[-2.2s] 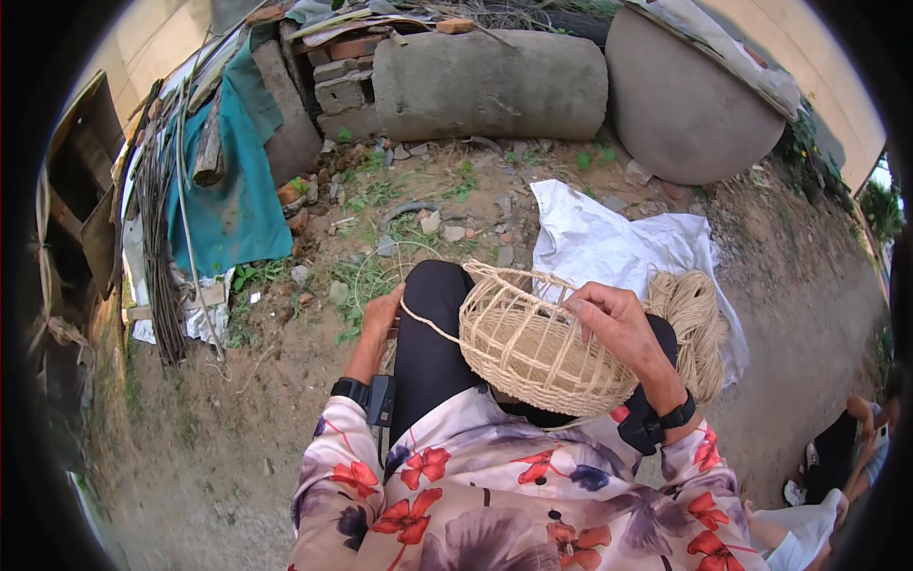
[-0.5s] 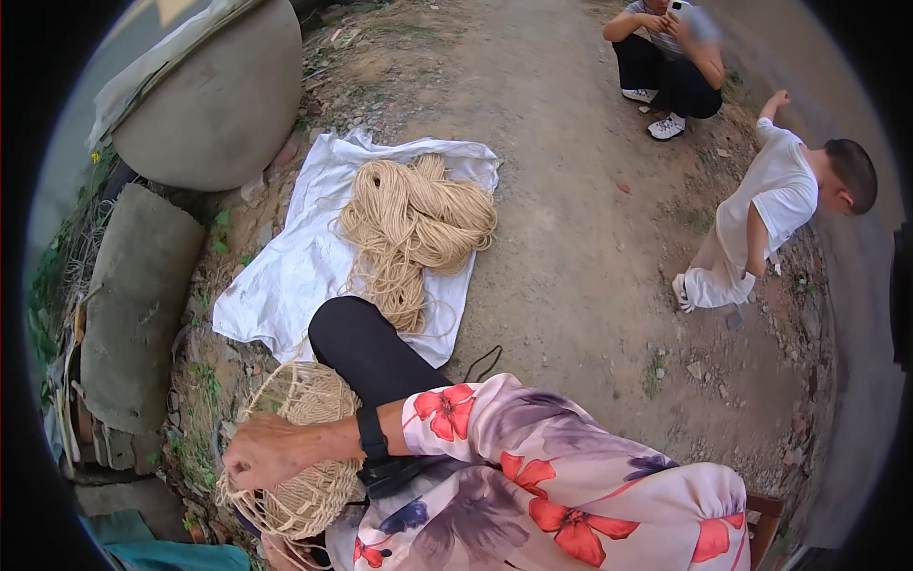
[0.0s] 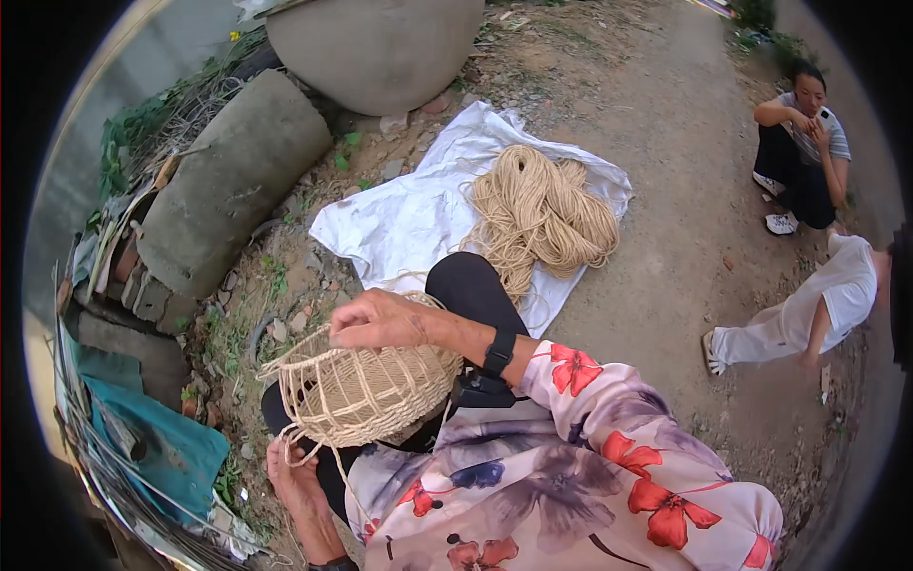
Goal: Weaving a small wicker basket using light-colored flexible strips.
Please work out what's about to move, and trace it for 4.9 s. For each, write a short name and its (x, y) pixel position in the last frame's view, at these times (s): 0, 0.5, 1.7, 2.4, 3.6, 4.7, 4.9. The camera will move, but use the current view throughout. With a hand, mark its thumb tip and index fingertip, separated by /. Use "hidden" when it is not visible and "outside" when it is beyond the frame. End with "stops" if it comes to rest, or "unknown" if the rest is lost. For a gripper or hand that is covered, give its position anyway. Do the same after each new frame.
small woven wicker basket: (368, 378) (356, 383) (353, 390) (357, 371) (348, 362) (354, 357) (342, 366)
light-colored weaving strand: (297, 451) (278, 411) (329, 427) (320, 378) (324, 396) stops
left hand: (279, 444)/(282, 438) (288, 438)/(291, 431) (314, 416)/(319, 426) (331, 410)/(337, 410) (316, 409)/(334, 388) (330, 401)/(339, 401) (329, 404)/(332, 406)
right hand: (339, 345)/(344, 347) (365, 321)/(367, 328) (349, 355)/(367, 345) (343, 309)/(349, 307) (334, 400)/(339, 394) (337, 401)/(333, 396) (320, 402)/(317, 395)

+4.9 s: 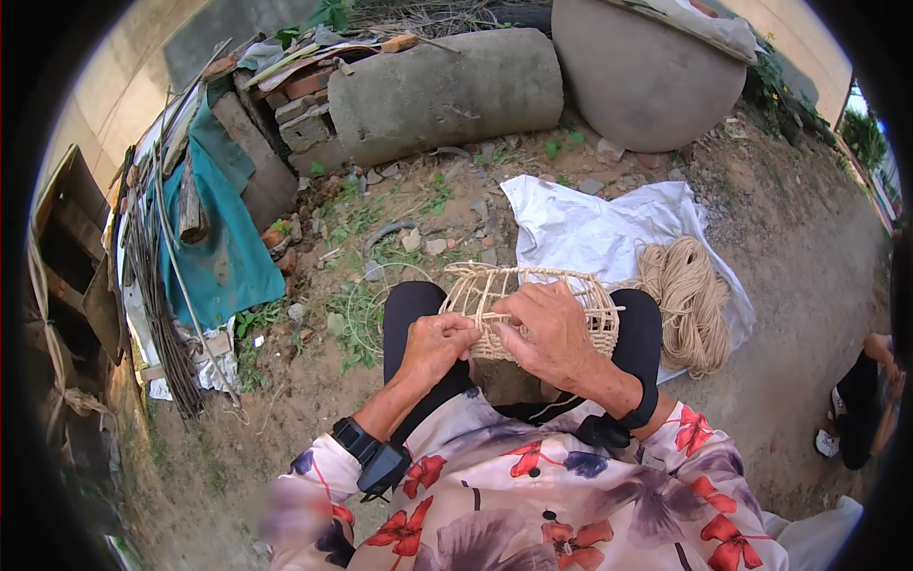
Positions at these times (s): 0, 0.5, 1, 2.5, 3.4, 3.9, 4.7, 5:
small woven wicker basket: (531, 311) (530, 314) (530, 313) (525, 294) (511, 294) (508, 300) (534, 314) (530, 324)
light-colored weaving strand: (489, 318) (434, 338) (400, 346) hidden hidden hidden hidden hidden
left hand: (477, 332)/(475, 335) (405, 324)/(407, 328) (361, 348)/(361, 339) (405, 307)/(394, 315) (411, 303)/(413, 300) (417, 298)/(420, 298) (441, 300)/(438, 312) (457, 314)/(451, 327)
right hand: (505, 326)/(509, 319) (619, 302)/(614, 295) (579, 331)/(574, 321) (592, 331)/(614, 304) (604, 332)/(623, 308) (604, 326)/(622, 304) (578, 330)/(586, 319) (566, 334)/(570, 324)

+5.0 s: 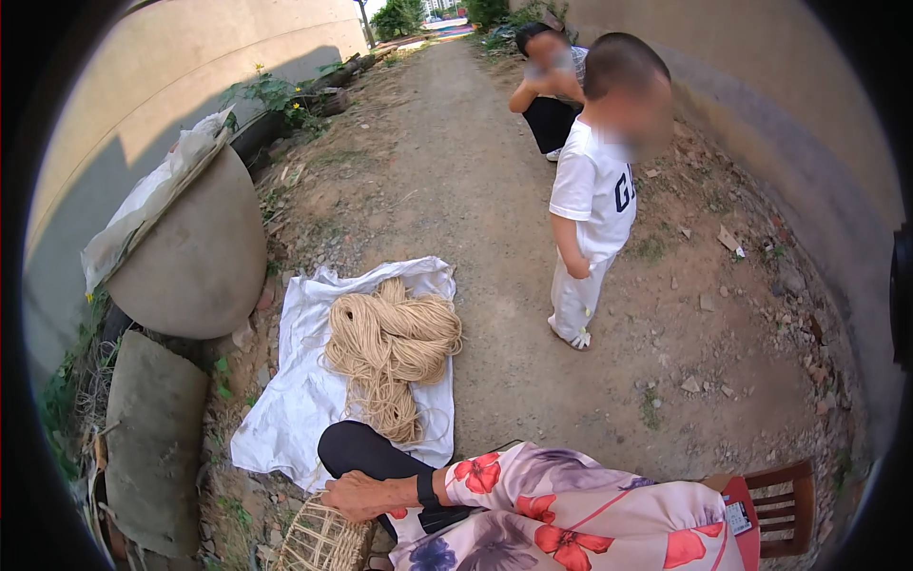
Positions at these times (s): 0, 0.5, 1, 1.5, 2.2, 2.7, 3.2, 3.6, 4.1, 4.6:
small woven wicker basket: (324, 540) (305, 540) (297, 551) (280, 570) (288, 567) (292, 560) outside outside (289, 562) (292, 556)
light-colored weaving strand: hidden (293, 567) outside outside outside outside outside outside outside outside
left hand: outside outside/(291, 564) outside outside outside outside/(284, 558) outside outside outside/(270, 566) outside
right hand: (345, 510)/(338, 502) (335, 480)/(326, 477) (333, 523)/(316, 532) outside (311, 543)/(310, 542) (309, 551)/(308, 548) outside/(274, 570) (301, 570)/(297, 570) outside outside

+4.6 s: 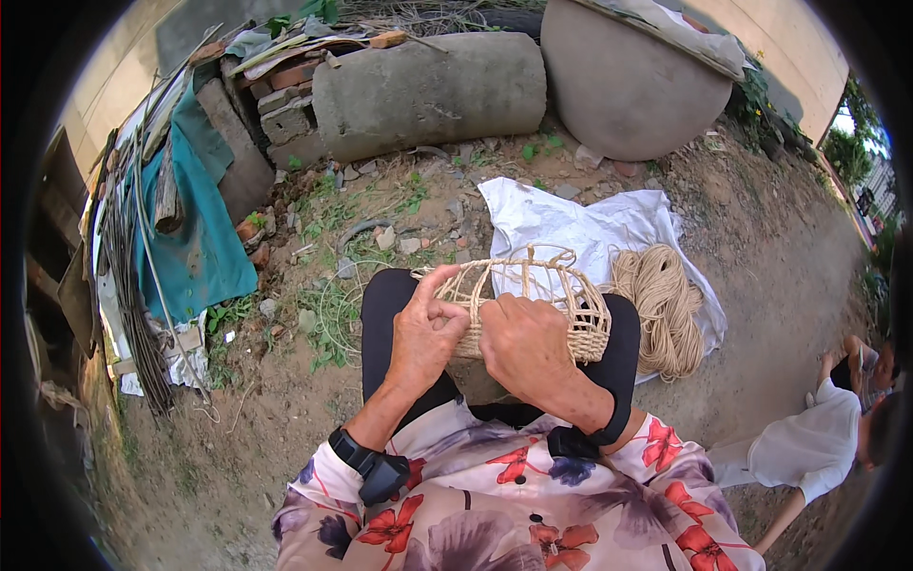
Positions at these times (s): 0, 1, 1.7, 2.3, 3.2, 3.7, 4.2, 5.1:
small woven wicker basket: (516, 310) (506, 310) (516, 311) (506, 312) (501, 316) (488, 332) (505, 327) (515, 324)
light-colored weaving strand: (474, 307) (437, 313) (422, 322) (361, 299) (394, 326) (356, 351) (400, 348) hidden
left hand: (466, 321)/(452, 273) (425, 324)/(431, 311) (421, 326)/(414, 318) (412, 339)/(411, 349) (358, 332)/(343, 332) (337, 331)/(338, 332) (391, 327)/(394, 325) (408, 317)/(407, 318)
right hand: (492, 331)/(498, 329) (570, 332)/(558, 319) (604, 336)/(591, 323) (565, 306)/(552, 290) (508, 233)/(499, 254) (500, 259)/(498, 281) (540, 265)/(536, 286) (477, 296)/(481, 306)

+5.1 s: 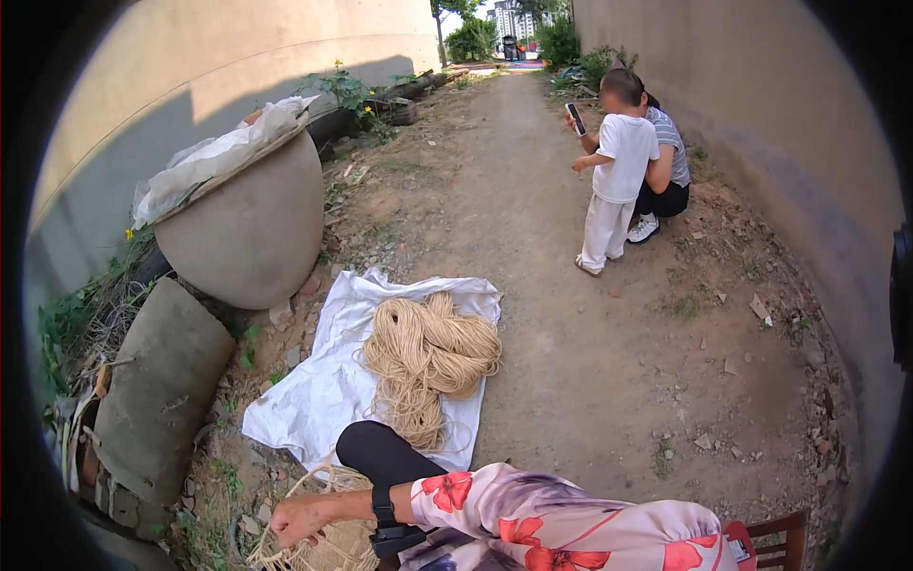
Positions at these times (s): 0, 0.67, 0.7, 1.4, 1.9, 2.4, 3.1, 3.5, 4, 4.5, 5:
right hand: (287, 542)/(299, 541) (283, 540)/(297, 542) (285, 526)/(300, 529) (270, 478)/(288, 493) (268, 479)/(284, 490) (281, 459)/(294, 478) (327, 455)/(332, 452) stops

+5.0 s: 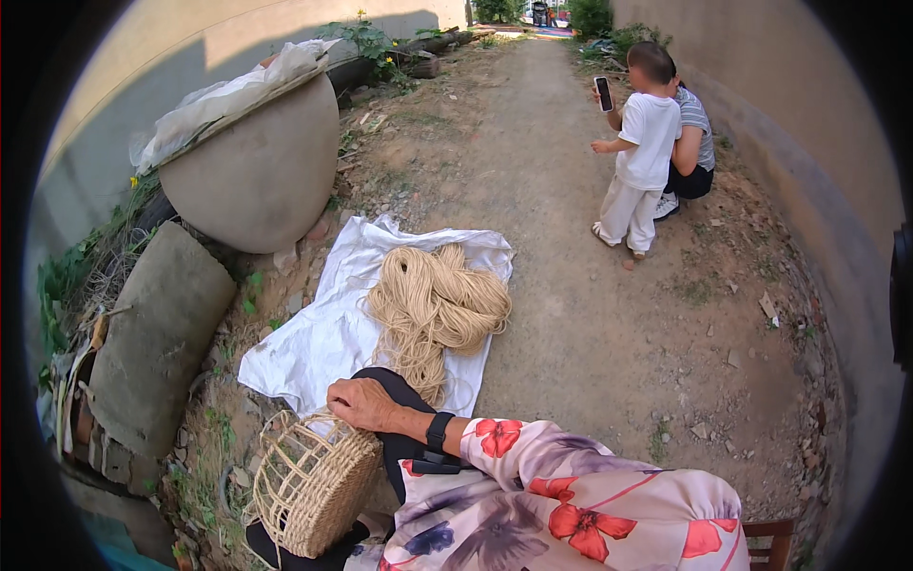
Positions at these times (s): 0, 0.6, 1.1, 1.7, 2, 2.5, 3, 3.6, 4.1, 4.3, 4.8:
small woven wicker basket: (314, 482) (301, 484) (306, 482) (315, 475) (322, 472) (296, 494) (316, 464) (314, 475) (311, 469) (301, 474) (297, 481)
light-colored weaving strand: (277, 550) outside (283, 524) (280, 544) (296, 558) (282, 562) (278, 568) (290, 517) (324, 396) (331, 449) (305, 463)
left hand: (267, 567)/(275, 570) (289, 519)/(284, 513) (288, 534)/(281, 526) (275, 551)/(276, 553) (278, 567)/outside outside (267, 561)/(277, 554) (278, 531)/(273, 523) (281, 483)/(284, 469) (288, 491)/(281, 476) (293, 490)/(282, 462)
right hand: (334, 404)/(339, 403) (329, 476)/(312, 475) (307, 497)/(302, 497) (350, 413)/(343, 415) (368, 412)/(361, 414) (317, 470)/(299, 467) (290, 568)/(291, 562) (299, 505)/(305, 516) (346, 413)/(339, 420) (344, 431)/(333, 430) (327, 459)/(322, 458)

